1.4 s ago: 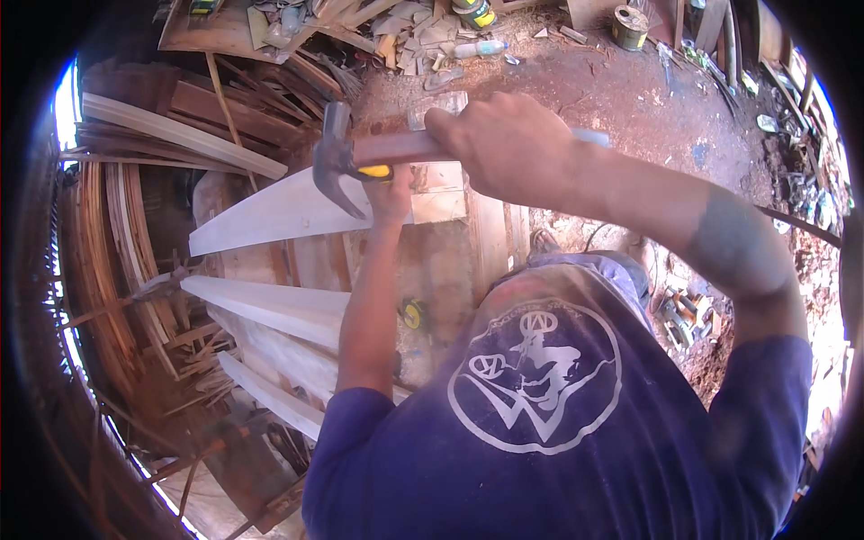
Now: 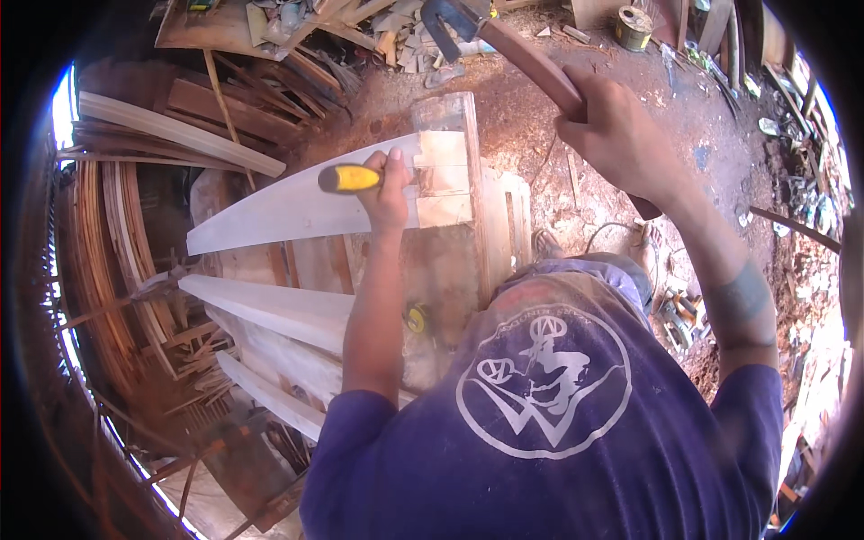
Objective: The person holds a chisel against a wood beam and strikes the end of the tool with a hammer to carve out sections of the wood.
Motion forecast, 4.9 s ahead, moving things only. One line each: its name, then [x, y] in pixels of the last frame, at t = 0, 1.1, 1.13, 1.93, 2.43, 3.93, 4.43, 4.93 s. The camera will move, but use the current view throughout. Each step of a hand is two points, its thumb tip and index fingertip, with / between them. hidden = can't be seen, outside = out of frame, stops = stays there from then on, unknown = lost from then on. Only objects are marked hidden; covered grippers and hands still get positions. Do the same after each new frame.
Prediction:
claw hammer with wooden handle: [536, 70] [262, 47] [192, 0] [555, 77] [481, 87] [549, 66] [431, 91] [252, 65]
chisel with yellow and black handle: [367, 177] [376, 168] [374, 170] [376, 211] [377, 169] [347, 177] [381, 171] [370, 171]
left hand: [396, 151]/[394, 180] [404, 151]/[399, 176] [404, 151]/[397, 177] [401, 179]/[400, 203] [402, 150]/[397, 174] [379, 149]/[378, 174] [405, 152]/[401, 175] [399, 155]/[398, 171]
right hand: [573, 118]/[570, 100] [455, 113]/[424, 85] [446, 107]/[415, 78] [584, 123]/[583, 109] [534, 113]/[532, 98] [583, 120]/[581, 105] [510, 119]/[500, 98] [417, 90]/[376, 48]

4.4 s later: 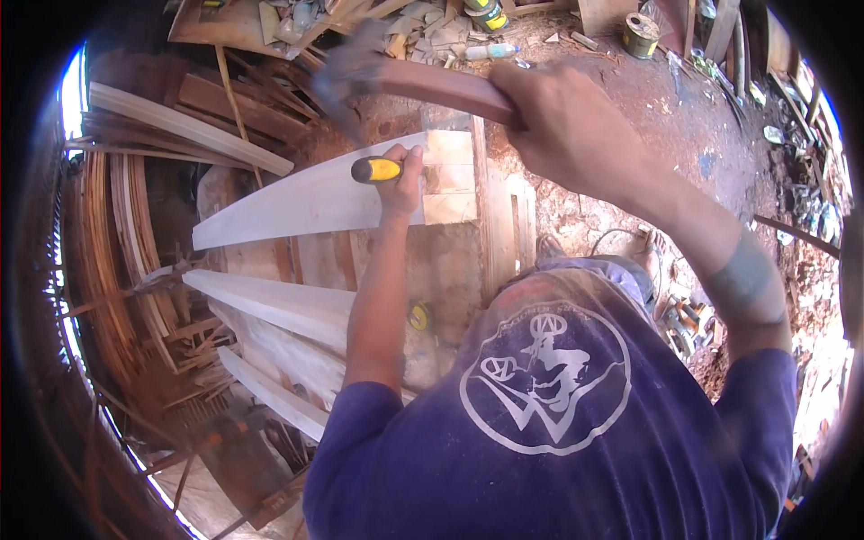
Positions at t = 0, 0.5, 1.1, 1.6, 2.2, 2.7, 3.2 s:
claw hammer with wooden handle: [439, 89] [272, 58] [312, 125] [624, 147] [645, 174] [608, 160] [667, 196]
chisel with yellow and black handle: [389, 169] [377, 169] [381, 166] [411, 233] [359, 177] [449, 154] [525, 162]
left hand: [412, 150]/[408, 173] [406, 154]/[406, 170] [413, 161]/[401, 145] [427, 196]/[427, 206] [386, 148]/[389, 176] [467, 155]/[463, 159] [515, 173]/[513, 161]
right hand: [513, 116]/[503, 97] [425, 87]/[388, 47] [434, 130]/[403, 95] [627, 181]/[631, 175] [633, 204]/[643, 209] [602, 191]/[614, 194] [649, 215]/[658, 217]

